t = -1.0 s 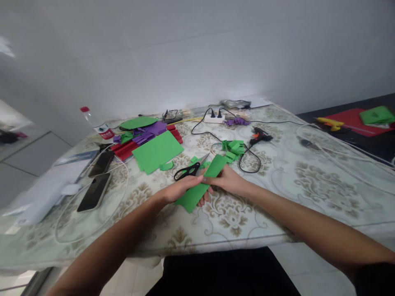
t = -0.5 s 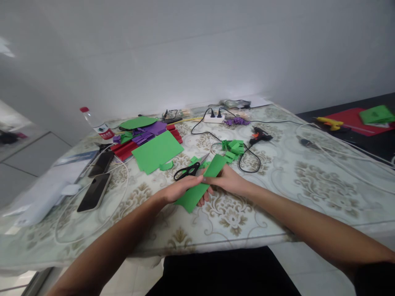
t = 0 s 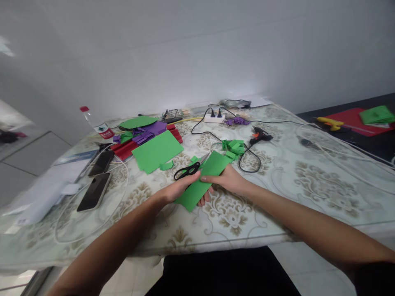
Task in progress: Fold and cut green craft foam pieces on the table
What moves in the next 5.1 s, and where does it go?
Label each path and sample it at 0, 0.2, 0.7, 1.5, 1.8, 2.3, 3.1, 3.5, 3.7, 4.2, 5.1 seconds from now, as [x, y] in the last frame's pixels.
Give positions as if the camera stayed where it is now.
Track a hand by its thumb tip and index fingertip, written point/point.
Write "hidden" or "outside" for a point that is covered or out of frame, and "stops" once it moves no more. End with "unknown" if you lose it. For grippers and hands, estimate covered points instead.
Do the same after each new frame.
left hand: [200, 170]/[212, 193] [199, 168]/[211, 195] [198, 167]/[213, 191] [197, 166]/[213, 190] [197, 167]/[212, 191] [199, 167]/[214, 190] [200, 169]/[216, 178] [200, 169]/[216, 184] [200, 169]/[213, 188] [208, 184]/[206, 190] [211, 184]/[202, 182]
right hand: [201, 179]/[207, 184] [201, 177]/[205, 179] [202, 176]/[206, 179] [201, 176]/[205, 176] [200, 179]/[205, 177] [200, 178]/[207, 181] [203, 171]/[204, 171] [203, 170]/[207, 177] [203, 171]/[208, 180] [202, 172]/[202, 173] [211, 157]/[212, 159]

